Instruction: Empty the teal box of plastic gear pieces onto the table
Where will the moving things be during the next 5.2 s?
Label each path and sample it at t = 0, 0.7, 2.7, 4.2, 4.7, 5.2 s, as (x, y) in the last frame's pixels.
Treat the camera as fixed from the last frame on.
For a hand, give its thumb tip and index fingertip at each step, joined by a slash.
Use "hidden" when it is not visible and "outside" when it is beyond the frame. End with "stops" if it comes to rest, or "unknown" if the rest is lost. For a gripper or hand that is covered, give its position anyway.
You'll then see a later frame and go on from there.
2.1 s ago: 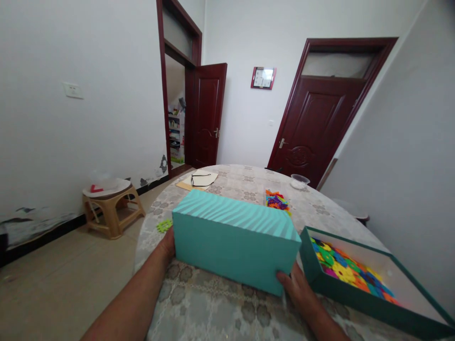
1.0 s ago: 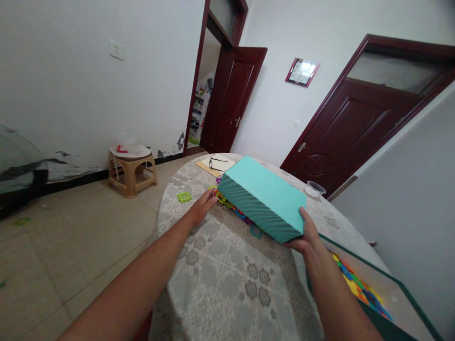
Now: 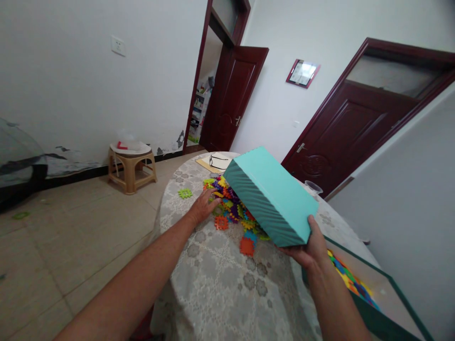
light teal striped box: (271, 194) (286, 182) (310, 269) (267, 176) (327, 170) (432, 158)
left hand: (220, 200)/(219, 191) (222, 200)/(221, 194) (213, 222)/(213, 224) (213, 220)/(209, 205) (213, 223)/(210, 209) (213, 224)/(210, 212)
right hand: (306, 217)/(291, 218) (327, 212)/(311, 208) (346, 299)/(362, 243) (294, 173)/(290, 175) unknown

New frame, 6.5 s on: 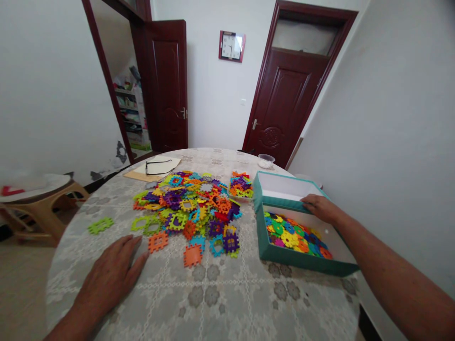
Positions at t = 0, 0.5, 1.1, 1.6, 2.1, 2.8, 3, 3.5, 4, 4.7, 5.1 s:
left hand: (143, 254)/(140, 240) (117, 240)/(108, 226) (162, 226)/(157, 214) (180, 279)/(176, 232) (182, 256)/(176, 233) (202, 199)/(202, 194) (201, 195)/(200, 191) (189, 211)/(190, 207) (172, 213)/(169, 210) (210, 210)/(212, 202) (214, 197)/(215, 192)
right hand: (304, 205)/(299, 204) (305, 204)/(302, 204) (204, 255)/(205, 231) (195, 263)/(194, 240) (196, 262)/(194, 239) (203, 253)/(200, 236) (203, 253)/(200, 237) (206, 249)/(204, 236) (216, 244)/(216, 231) (219, 240)/(214, 228) (216, 241)/(212, 229)

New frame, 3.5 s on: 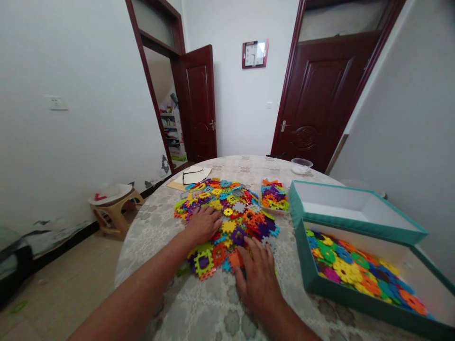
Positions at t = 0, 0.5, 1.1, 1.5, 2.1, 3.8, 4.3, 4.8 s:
dark green box: (370, 274) (370, 274) (370, 274) (370, 274) (370, 274) (371, 278) (303, 271) (227, 264)
pile of colorful plastic gear pieces: (226, 218) (220, 221) (219, 219) (219, 217) (221, 219) (201, 265) stops
left hand: (222, 221)/(222, 217) (207, 221)/(204, 219) (242, 221)/(244, 212) (246, 206)/(247, 201) (233, 219)/(231, 216) (255, 315)/(260, 292) (237, 289)/(244, 267) unknown
right hand: (240, 265)/(238, 250) (251, 260)/(250, 246) (254, 256)/(248, 242) (251, 256)/(246, 243) (252, 257)/(247, 248) outside unknown

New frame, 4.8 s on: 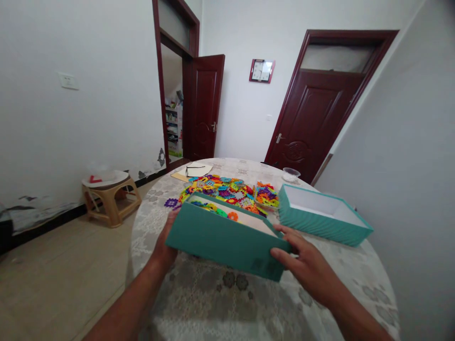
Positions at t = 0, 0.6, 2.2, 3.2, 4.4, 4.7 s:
dark green box: (229, 237) (217, 203) (245, 177) (269, 336) (331, 253) (330, 252)
right hand: (274, 249)/(274, 245) (250, 192)/(251, 192) (275, 180)/(268, 180) outside/(378, 330) (369, 284)/(364, 281) (359, 279)/(354, 267)

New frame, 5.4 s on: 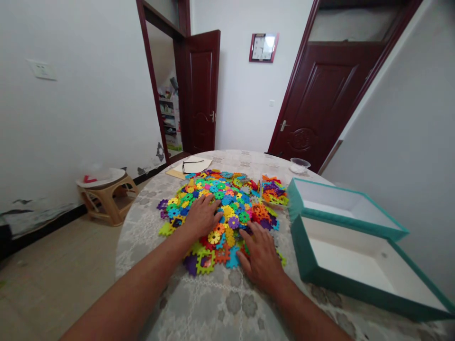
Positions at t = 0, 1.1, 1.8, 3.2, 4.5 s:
clear plastic tray: (274, 192) (274, 192) (275, 191) (247, 196) (233, 197)
left hand: (222, 212)/(221, 202) (232, 197)/(231, 188) (254, 189)/(252, 192) (227, 201)/(227, 210) (212, 216)/(216, 212)
right hand: (242, 251)/(240, 232) (241, 250)/(239, 237) (241, 247)/(240, 238) (269, 229)/(274, 219) (248, 204)/(260, 197)

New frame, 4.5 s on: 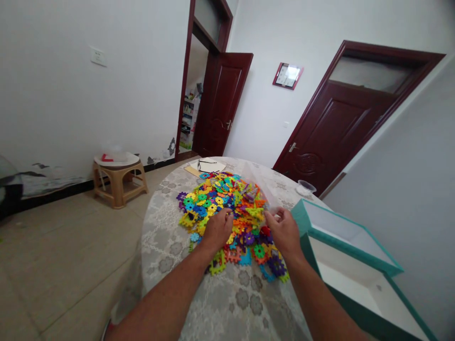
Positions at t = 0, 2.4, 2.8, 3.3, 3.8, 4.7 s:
clear plastic tray: (250, 204) (280, 208) stops
right hand: (267, 212)/(276, 208) (286, 209)/(292, 208) (280, 207)/(287, 208) unknown

